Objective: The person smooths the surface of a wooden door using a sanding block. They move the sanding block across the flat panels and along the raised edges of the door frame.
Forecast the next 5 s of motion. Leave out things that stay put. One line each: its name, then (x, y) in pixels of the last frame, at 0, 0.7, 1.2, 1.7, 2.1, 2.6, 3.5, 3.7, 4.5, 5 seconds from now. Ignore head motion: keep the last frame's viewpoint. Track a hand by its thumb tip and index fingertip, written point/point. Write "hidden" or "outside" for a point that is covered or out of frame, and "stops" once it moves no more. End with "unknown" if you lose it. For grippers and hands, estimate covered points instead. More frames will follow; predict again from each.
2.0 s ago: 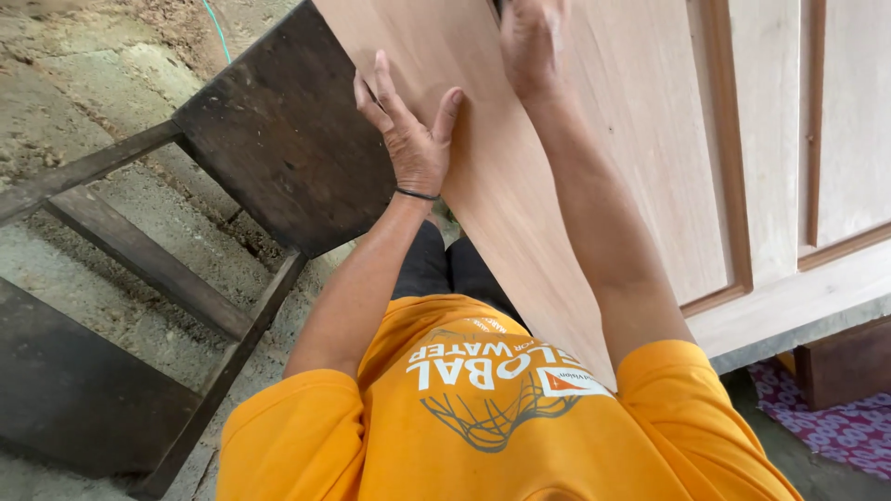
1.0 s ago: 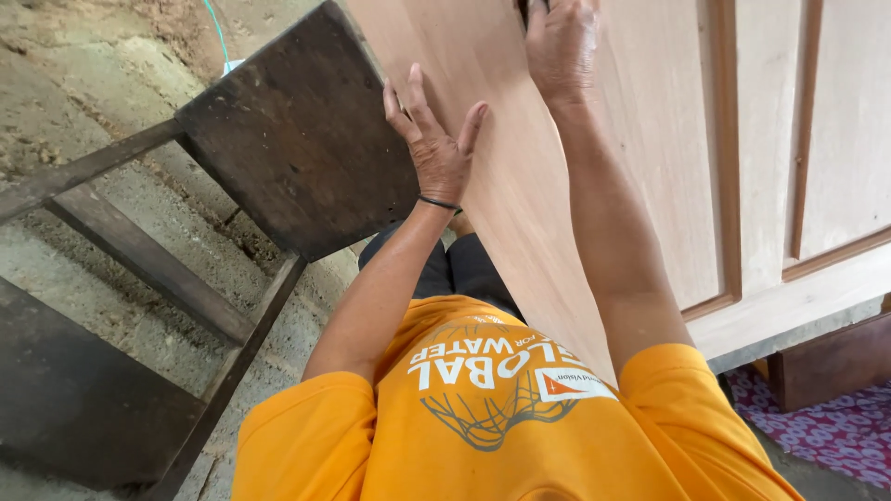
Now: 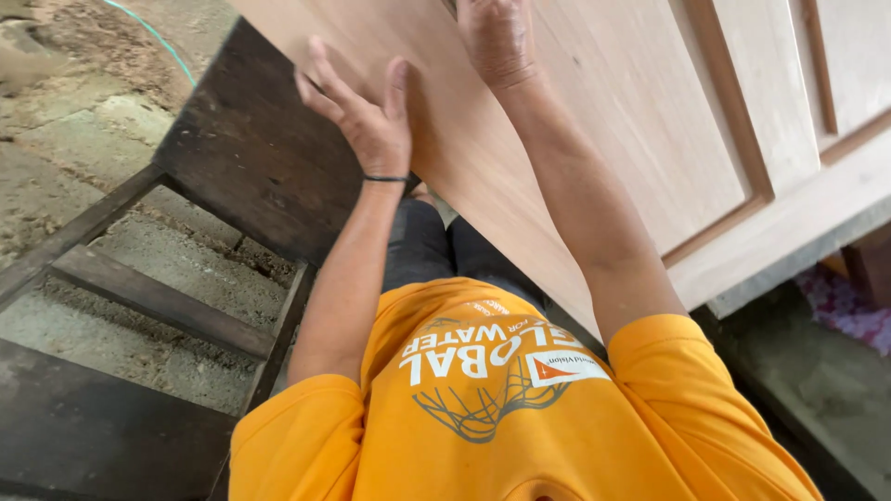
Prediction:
small dark sanding block: hidden (581, 157) (653, 269) (647, 260) (614, 202) (650, 243) (650, 258) (661, 279) (678, 288) (672, 273)
left hand: (400, 65)/(317, 43) (392, 57)/(313, 45) (648, 252)/(650, 261) (658, 275)/(654, 259) (616, 202)/(616, 200) (644, 246)/(647, 239) (652, 258)/(656, 256) (663, 273)/(666, 273) (686, 283)/(680, 279) (681, 272)/(678, 269)

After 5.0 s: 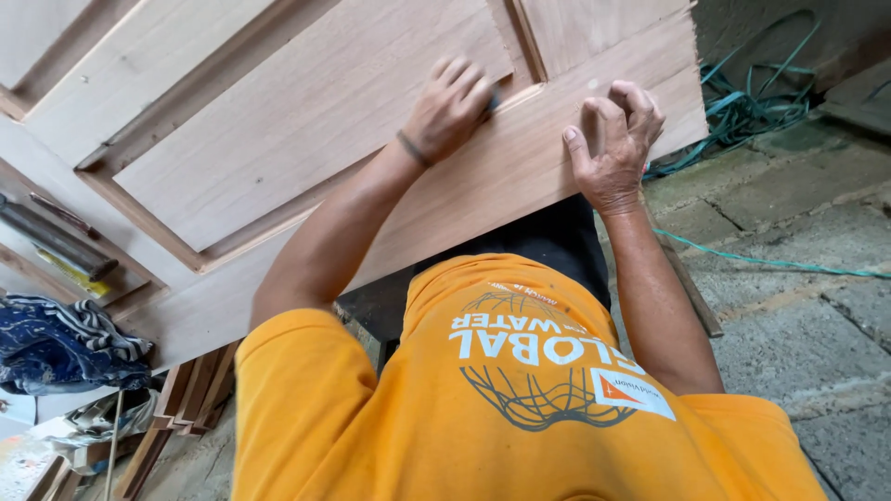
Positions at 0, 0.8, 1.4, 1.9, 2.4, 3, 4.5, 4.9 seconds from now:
small dark sanding block: (490, 100) (287, 2) outside outside outside outside (209, 62) (234, 23)
left hand: (493, 86)/(490, 86) outside outside outside outside outside (207, 44)/(204, 44) (250, 41)/outside
right hand: (569, 130)/(590, 105) (563, 126)/(583, 99) (567, 105)/(582, 86) (565, 106)/(580, 87) (565, 110)/(580, 87) (565, 110)/(583, 93) (537, 111)/(549, 89) (249, 34)/(203, 1)

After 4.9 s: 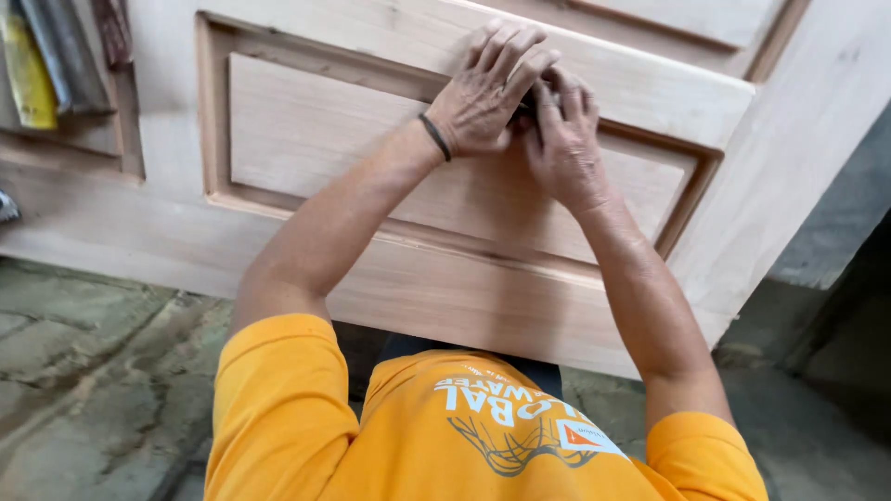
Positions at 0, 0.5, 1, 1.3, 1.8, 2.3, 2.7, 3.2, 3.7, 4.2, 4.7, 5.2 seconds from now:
small dark sanding block: (529, 104) (523, 103) (376, 79) (491, 105) (459, 107) (297, 62) (377, 82) (318, 72) (333, 70) (229, 52) (233, 59) (547, 135)
left hand: (513, 115)/(545, 56) (245, 99)/(207, 99) (229, 103)/(208, 100) (227, 98)/(203, 87) (228, 96)/(203, 91) (227, 99)/(202, 92) (224, 103)/(189, 91) (228, 104)/(191, 91) (225, 103)/(190, 92) (221, 106)/(190, 91) (228, 104)/(190, 92) (225, 97)/(195, 92)
right hand: (532, 121)/(536, 79) (514, 106)/(531, 95) (382, 74)/(374, 72) (491, 109)/(506, 103) (466, 117)/(474, 109) (316, 68)/(335, 83) (378, 94)/(393, 97) (335, 73)/(316, 75) (351, 72)/(326, 69) (250, 44)/(237, 48) (245, 54)/(238, 57) (552, 117)/(541, 128)

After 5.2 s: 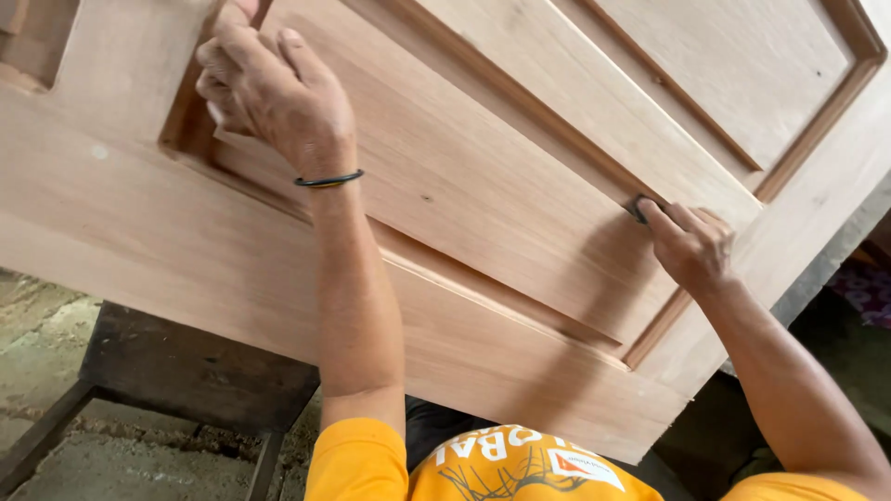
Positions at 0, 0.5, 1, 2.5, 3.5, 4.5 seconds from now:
small dark sanding block: (640, 209) (618, 190) (686, 233) (671, 208) hidden (718, 243)
left hand: (282, 34)/(240, 7) (280, 36)/(233, 9) (273, 27)/outside (262, 14)/(246, 26) (274, 33)/(237, 6) (250, 17)/(213, 6)
right hand: (653, 193)/(636, 199) (645, 182)/(614, 178) (705, 228)/(678, 223) (682, 198)/(668, 199) unknown

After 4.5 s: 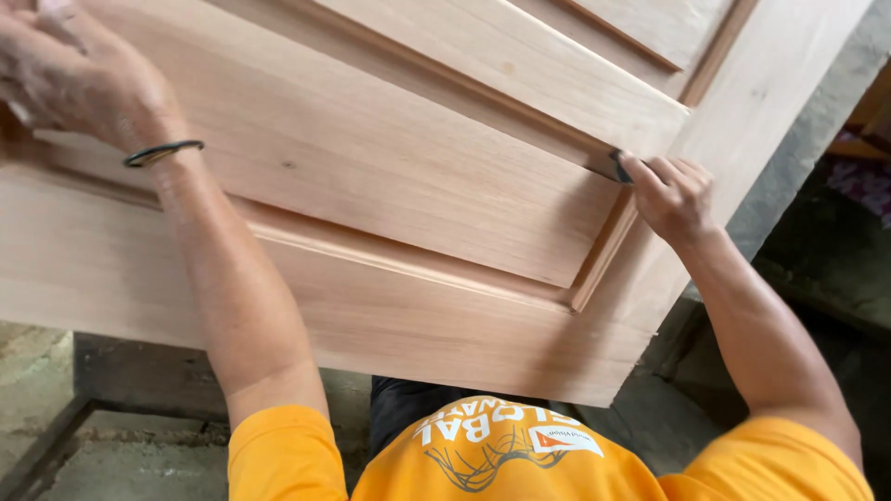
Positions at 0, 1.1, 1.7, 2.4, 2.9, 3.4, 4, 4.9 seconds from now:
small dark sanding block: (624, 166) (592, 159) (628, 176) (647, 155) (657, 139) (666, 123) (603, 93) outside
left hand: (42, 11)/(4, 7) (228, 0)/outside (559, 170)/(558, 112) outside outside outside outside (169, 15)/outside
right hand: (632, 155)/(619, 160) (600, 153)/(595, 153) (645, 195)/(647, 161) (644, 153)/(644, 126) (615, 124)/(622, 82) (664, 137)/(668, 103) (602, 101)/(598, 66) outside

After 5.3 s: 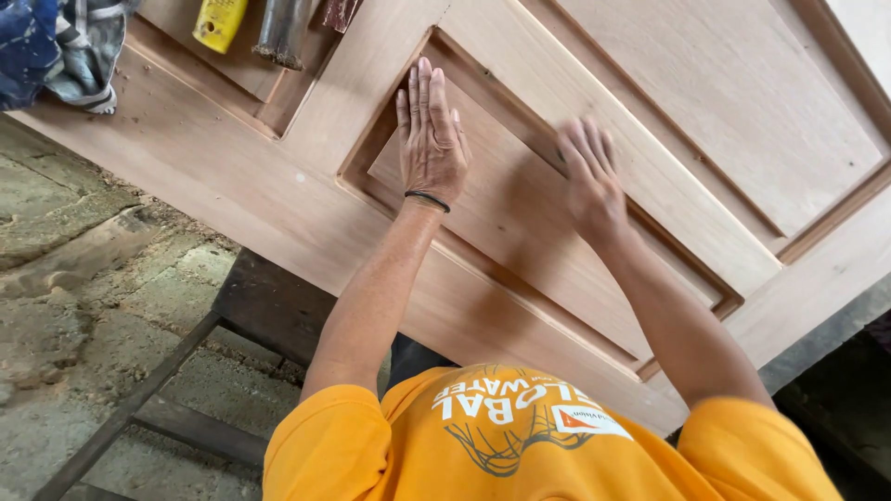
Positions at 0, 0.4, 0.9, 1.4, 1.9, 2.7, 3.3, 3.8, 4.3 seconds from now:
small dark sanding block: (564, 153) (533, 138) hidden hidden hidden (721, 197) (527, 6) outside (746, 229)
left hand: (449, 112)/(437, 73) (433, 114)/(433, 84) (437, 117)/(443, 90) (452, 115)/(452, 90) (459, 110)/(459, 89) (480, 109)/(477, 92) (455, 108)/(451, 85) (452, 104)/(447, 77) (460, 98)/(452, 72)
right hand: (581, 162)/(556, 135) (552, 140)/(527, 117) (552, 97)/(538, 57) (525, 65)/(521, 21) (598, 99)/(590, 73) (731, 216)/(728, 197) (545, 35)/(535, 3) (525, 6)/outside (740, 232)/(743, 213)

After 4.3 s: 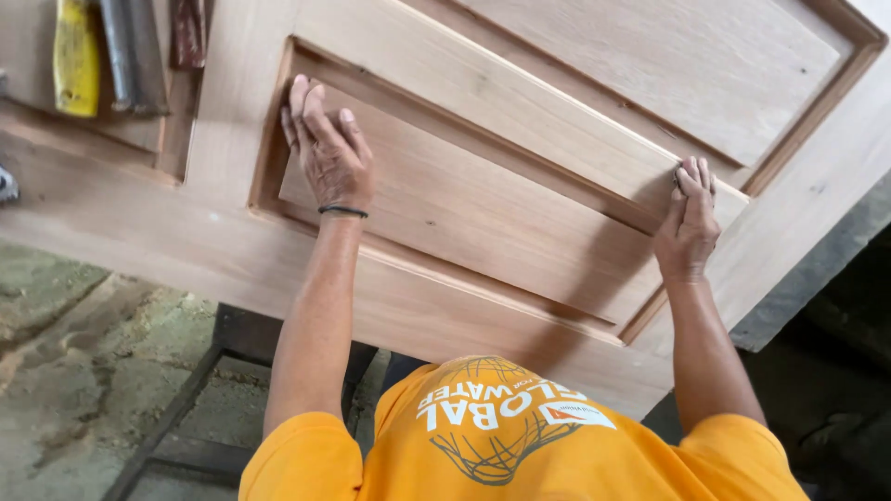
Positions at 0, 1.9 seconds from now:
left hand: (337, 110)/(319, 86) (237, 212)/(203, 206)

